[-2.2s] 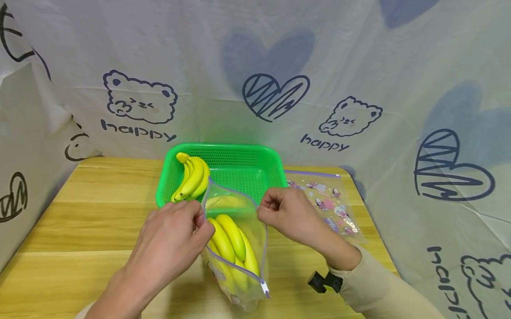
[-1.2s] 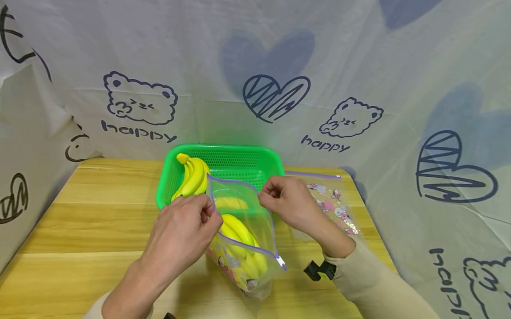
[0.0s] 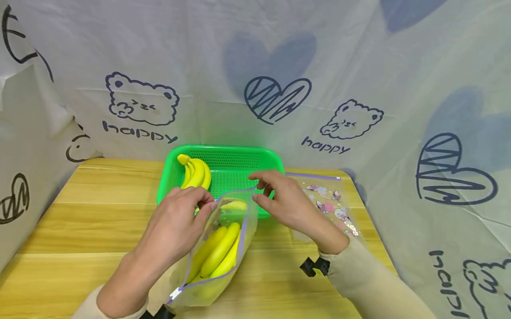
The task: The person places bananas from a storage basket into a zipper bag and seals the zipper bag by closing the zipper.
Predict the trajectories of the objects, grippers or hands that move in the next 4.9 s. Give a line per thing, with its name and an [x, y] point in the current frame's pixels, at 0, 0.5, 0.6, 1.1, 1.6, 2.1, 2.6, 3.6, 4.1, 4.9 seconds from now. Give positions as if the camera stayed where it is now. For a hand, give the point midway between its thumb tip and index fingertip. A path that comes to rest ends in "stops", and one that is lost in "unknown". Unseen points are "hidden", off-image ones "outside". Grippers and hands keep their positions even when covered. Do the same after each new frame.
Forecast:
patterned zipper bag with purple zip: [217, 252] [214, 244] [227, 235] [237, 224] [236, 222] [233, 222] [233, 226] [224, 226] [219, 244] [213, 243]
left hand: [214, 203] [210, 208] [206, 210] [193, 207] [188, 205] [170, 210] [167, 209] stops
right hand: [249, 188] [263, 194] [270, 190] [286, 188] [285, 188] [288, 190] [291, 194] [241, 191] [185, 202] [174, 206]

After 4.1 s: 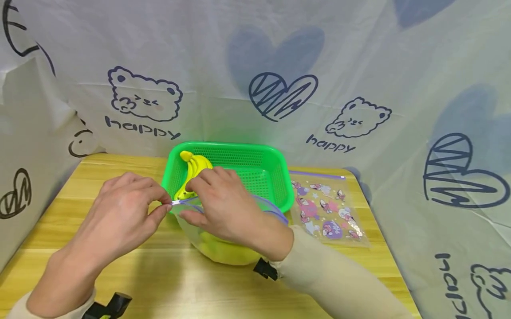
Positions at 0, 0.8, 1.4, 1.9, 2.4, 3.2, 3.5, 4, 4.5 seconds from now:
patterned zipper bag with purple zip: [222, 244] [217, 243] [218, 243] [219, 244] [219, 243] [218, 238] [219, 237] [222, 236] [222, 233]
right hand: [188, 201] [177, 205] [185, 205] [185, 204] [188, 206] [203, 206] [207, 203] [208, 203] [213, 203]

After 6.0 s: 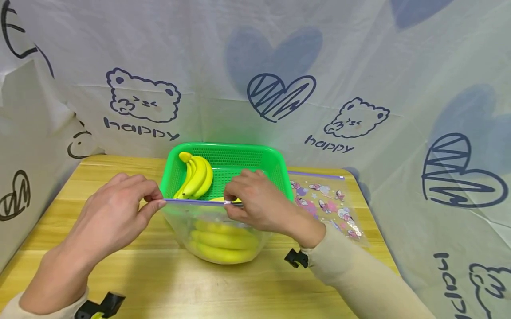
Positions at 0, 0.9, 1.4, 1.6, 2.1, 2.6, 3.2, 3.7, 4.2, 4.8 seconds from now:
patterned zipper bag with purple zip: [220, 229] [218, 228] [218, 227] [218, 227] [216, 227] [213, 226] [207, 224] [207, 223] [204, 220] [199, 255]
left hand: [164, 204] [160, 202] [157, 202] [157, 202] [156, 202] [149, 202] [140, 199] [140, 198] [137, 193] [128, 256]
right hand: [228, 202] [239, 200] [246, 200] [247, 200] [245, 201] [251, 201] [264, 196] [264, 194] [264, 189] [256, 249]

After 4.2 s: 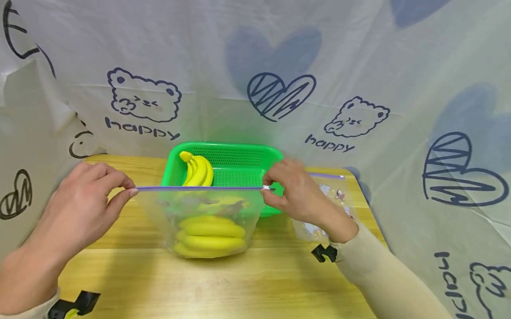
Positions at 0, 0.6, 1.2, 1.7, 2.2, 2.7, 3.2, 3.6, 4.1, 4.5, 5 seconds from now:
patterned zipper bag with purple zip: [204, 219] [199, 254] [196, 272] [200, 282] [194, 268] [190, 273] [192, 283] [189, 286] [177, 281] [157, 271] [143, 272]
left hand: [137, 191] [129, 254] [165, 261] [188, 280] [180, 261] [177, 261] [198, 248] [202, 248] [188, 253] [169, 242] [191, 237]
right hand: [264, 188] [256, 248] [235, 270] [221, 278] [210, 255] [206, 261] [209, 256] [221, 245] [229, 233] [245, 214] [248, 211]

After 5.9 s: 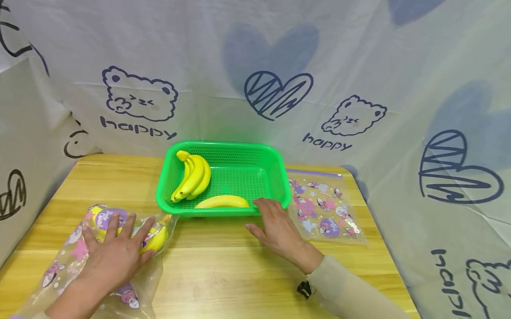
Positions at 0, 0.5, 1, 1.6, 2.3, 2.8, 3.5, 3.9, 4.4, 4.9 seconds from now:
patterned zipper bag with purple zip: [102, 264] [82, 261] [69, 247] [68, 240] [68, 241] [73, 240] stops
empty patterned zipper bag: [323, 206] [323, 206] [323, 206] [323, 206] [323, 206] [323, 206] [323, 206] [325, 205] [323, 212] [313, 232]
left hand: [159, 231] [139, 224] [119, 207] [117, 202] [124, 200] [142, 196] [195, 201] [203, 208] [203, 212] unknown

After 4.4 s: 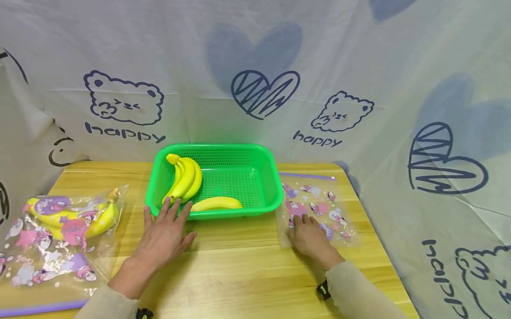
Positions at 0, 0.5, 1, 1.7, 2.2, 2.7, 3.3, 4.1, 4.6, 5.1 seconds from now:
empty patterned zipper bag: [315, 209] [305, 230] [289, 252] [282, 260] [247, 274] [231, 275] [226, 274] [217, 274] [213, 278] [219, 279]
right hand: [289, 218] [279, 240] [272, 237] [288, 237] [264, 272] [243, 272] [243, 258] [253, 255] [254, 285] [241, 259]

